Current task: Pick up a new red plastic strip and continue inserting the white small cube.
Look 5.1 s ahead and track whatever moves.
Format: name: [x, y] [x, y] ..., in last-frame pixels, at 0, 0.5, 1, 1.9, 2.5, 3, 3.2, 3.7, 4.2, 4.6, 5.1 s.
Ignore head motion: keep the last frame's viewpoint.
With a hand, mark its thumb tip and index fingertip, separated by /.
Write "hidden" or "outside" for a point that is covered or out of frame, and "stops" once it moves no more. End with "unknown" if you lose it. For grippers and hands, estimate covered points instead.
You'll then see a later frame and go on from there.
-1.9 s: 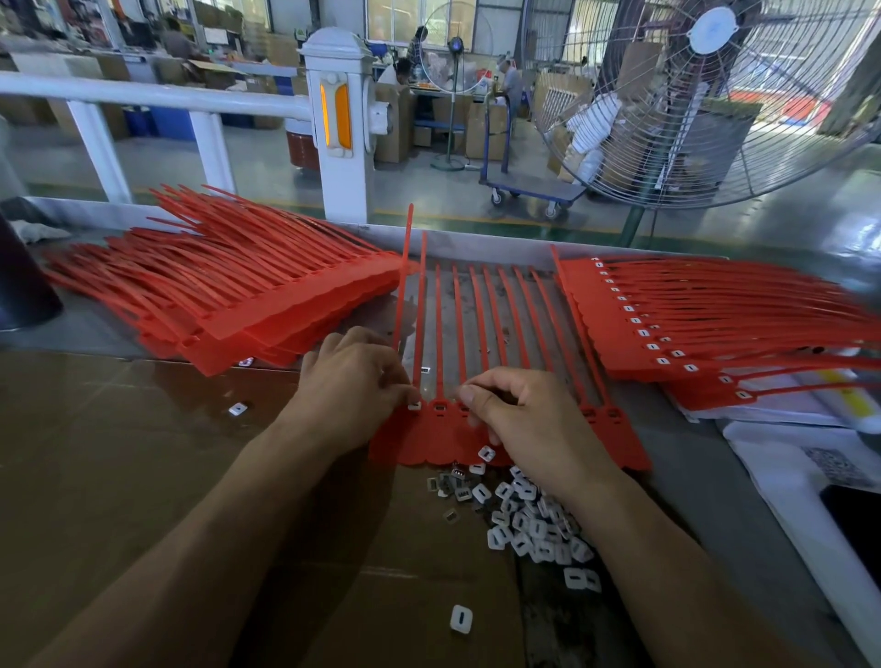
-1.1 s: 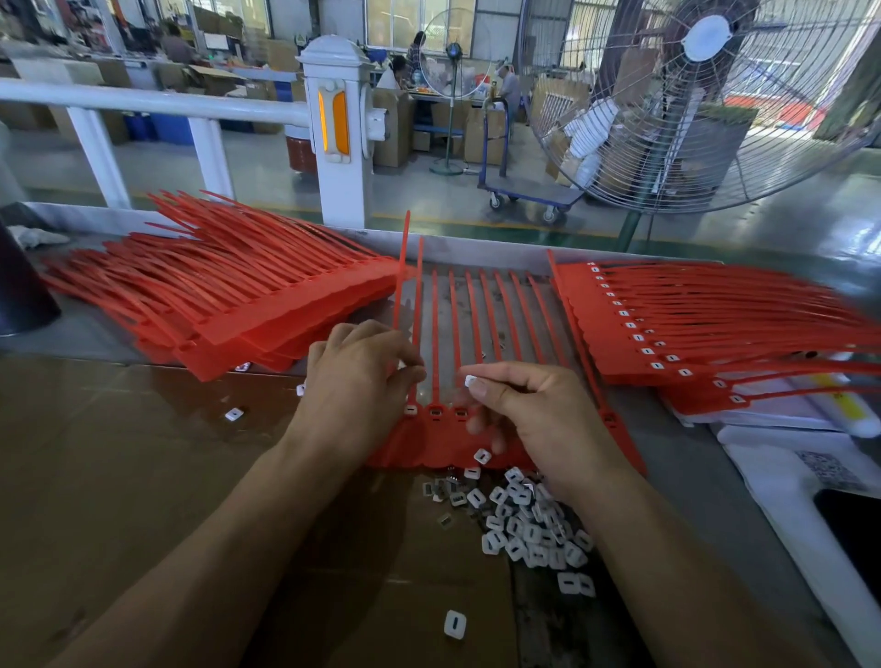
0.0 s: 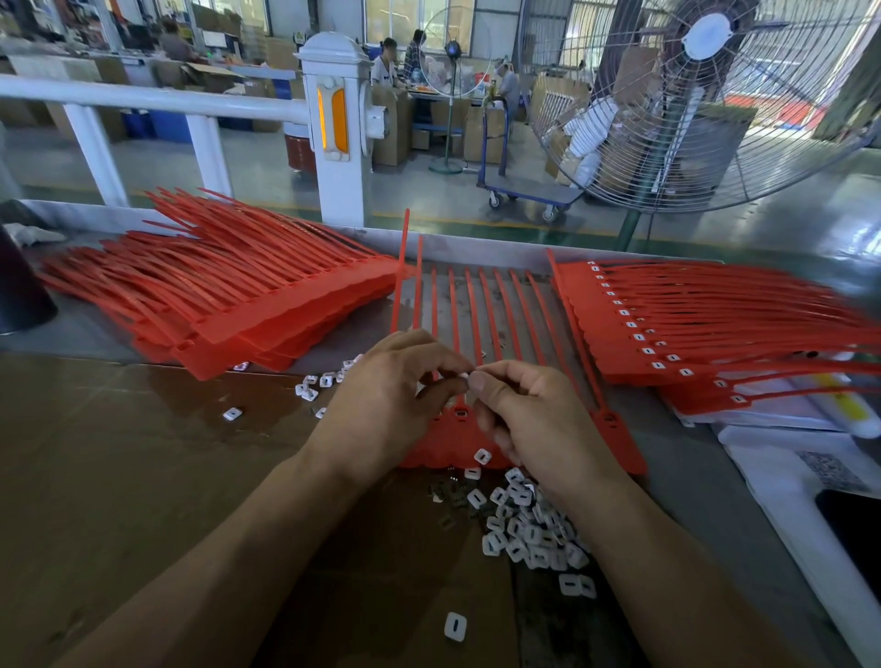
small white slotted cube: [467, 375] [461, 373] [439, 405] [439, 409] stops
small white slotted cube: hidden hidden hidden hidden hidden [493, 392] [490, 386] [477, 377] [464, 382] [461, 409] [462, 411]
left hand: [465, 382]/[471, 367] [461, 382]/[462, 366] [440, 400]/[442, 390] [415, 405]/[450, 397] [397, 398]/[447, 395] [411, 413]/[458, 400] [417, 404]/[453, 401] [470, 368]/[473, 389] [444, 358]/[441, 377] [440, 392]/[426, 371] [443, 397]/[433, 383]
right hand: [474, 374]/[460, 384] [500, 368]/[470, 381] [503, 383]/[486, 369] [496, 377]/[485, 369] [493, 384]/[481, 375] [490, 393]/[477, 377] [487, 391]/[476, 369] [467, 386]/[461, 355] [462, 388]/[461, 370] [460, 404]/[455, 391] [481, 398]/[455, 393]

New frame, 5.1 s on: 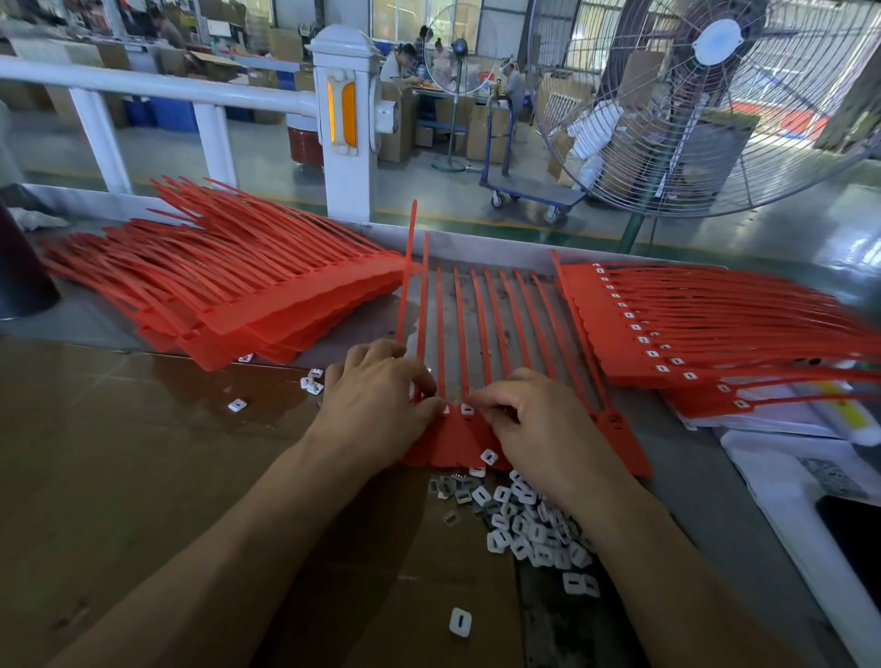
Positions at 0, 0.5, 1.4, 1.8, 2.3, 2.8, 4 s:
small white slotted cube: [489, 456] [489, 456] [494, 406] stops
right hand: [486, 397]/[460, 391] [484, 408]/[451, 397] [498, 402]/[488, 397] [493, 397]/[480, 390] [518, 394]/[494, 389] [513, 403]/[485, 399] [471, 500]/[470, 489]

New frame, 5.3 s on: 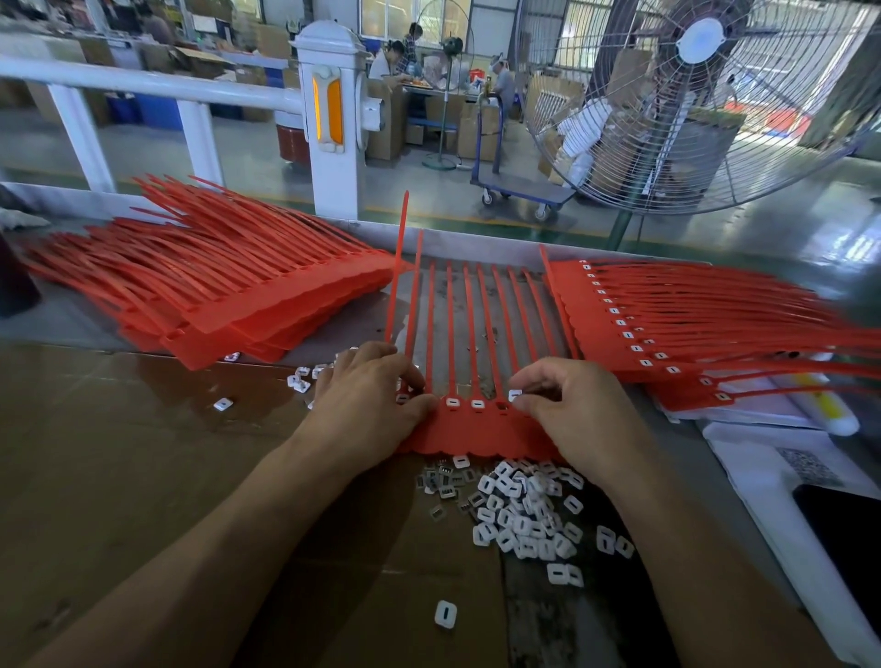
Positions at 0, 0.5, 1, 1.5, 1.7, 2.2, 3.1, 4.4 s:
small white slotted cube: hidden hidden hidden hidden hidden [497, 471] [537, 399] hidden
right hand: [513, 395]/[505, 382] [502, 403]/[490, 384] [522, 396]/[499, 388] [523, 399]/[491, 400] [515, 406]/[488, 403] [491, 492]/[503, 468] [532, 399]/[530, 393] [551, 403]/[516, 393]

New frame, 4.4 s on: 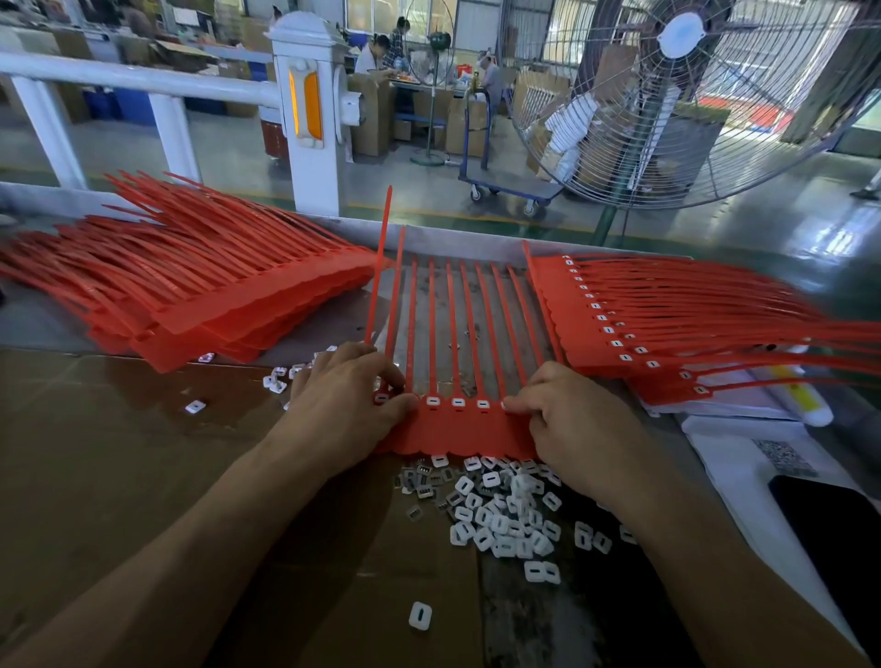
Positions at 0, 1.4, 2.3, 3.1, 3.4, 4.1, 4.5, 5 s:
small white slotted cube: hidden [460, 488] [539, 376] [533, 405] stops
right hand: [531, 401]/[497, 392] [460, 486]/[451, 475] [538, 376]/[532, 360] [535, 389]/[533, 400] [535, 392]/[534, 399] [548, 403]/[526, 405] [543, 403]/[519, 402] [481, 492]/[487, 475]

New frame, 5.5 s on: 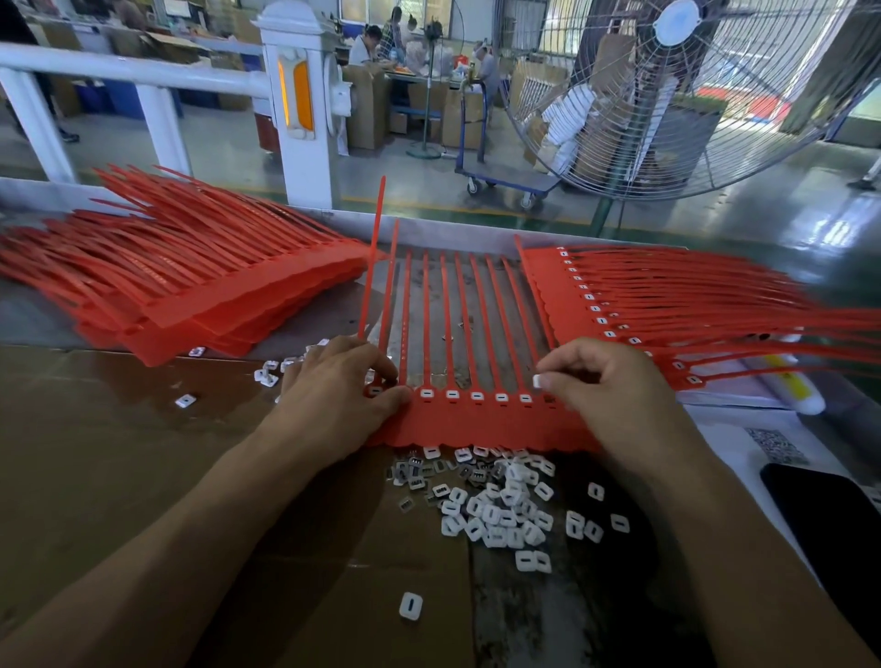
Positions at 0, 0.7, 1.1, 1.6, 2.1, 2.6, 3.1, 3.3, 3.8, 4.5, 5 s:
small white slotted cube: [538, 380] [548, 397] [549, 397] [547, 396] [545, 396] hidden hidden hidden [547, 398] stops
small white slotted cube: hidden hidden hidden hidden hidden hidden [506, 464] [526, 404] [579, 392] [571, 396] [569, 398]
right hand: [536, 379]/[536, 375] [548, 386]/[545, 388] [557, 377]/[547, 383] [547, 383]/[546, 384] [549, 383]/[546, 390] [515, 436]/[510, 425] [504, 465]/[507, 459] [526, 398]/[526, 399] [585, 379]/[583, 396] [571, 377]/[572, 394] [570, 383]/[568, 400]

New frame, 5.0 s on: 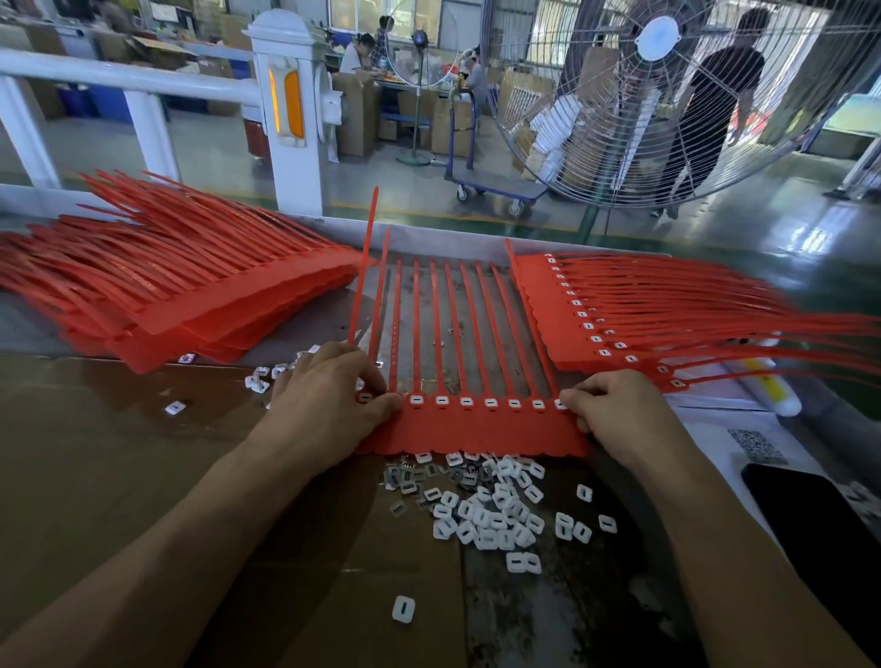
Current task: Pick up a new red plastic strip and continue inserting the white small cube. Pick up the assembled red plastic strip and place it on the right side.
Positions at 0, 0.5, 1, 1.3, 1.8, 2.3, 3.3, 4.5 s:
red plastic seal strip: [454, 401] [454, 401] [456, 399] [451, 401] [454, 387] [474, 370] [561, 313] [603, 297]
small white slotted cube: hidden hidden hidden hidden hidden [402, 349] [497, 296] hidden
small white slotted cube: [416, 399] [416, 399] [409, 398] [403, 402] [406, 386] [427, 360] [510, 300] hidden
small white slotted cube: [442, 401] [442, 401] [434, 396] [426, 406] [429, 391] [452, 370] [524, 303] hidden
small white slotted cube: [467, 401] [467, 401] [459, 399] [453, 407] [454, 393] [478, 376] [538, 307] hidden
small white slotted cube: [490, 402] [490, 402] [482, 407] [478, 404] [479, 388] [504, 381] [553, 314] hidden
small white slotted cube: [513, 404] [513, 404] [506, 411] [503, 397] [503, 381] [531, 387] [571, 324] hidden
small white slotted cube: [538, 404] [538, 404] [530, 409] [527, 387] [529, 374] [552, 359] [590, 335] hidden
left hand: [405, 395]/[386, 391] [404, 396]/[381, 396] [414, 401]/[380, 399] [406, 402]/[377, 387] [402, 376]/[381, 371] [411, 358]/[402, 336] [410, 380]/[406, 355] [408, 379]/[407, 363]
right hand: [561, 388]/[560, 405] [563, 398]/[561, 409] [545, 374]/[542, 385] [531, 363]/[539, 337] [533, 355]/[544, 322] [538, 379]/[530, 354] [605, 324]/[610, 309] [598, 340]/[591, 335]

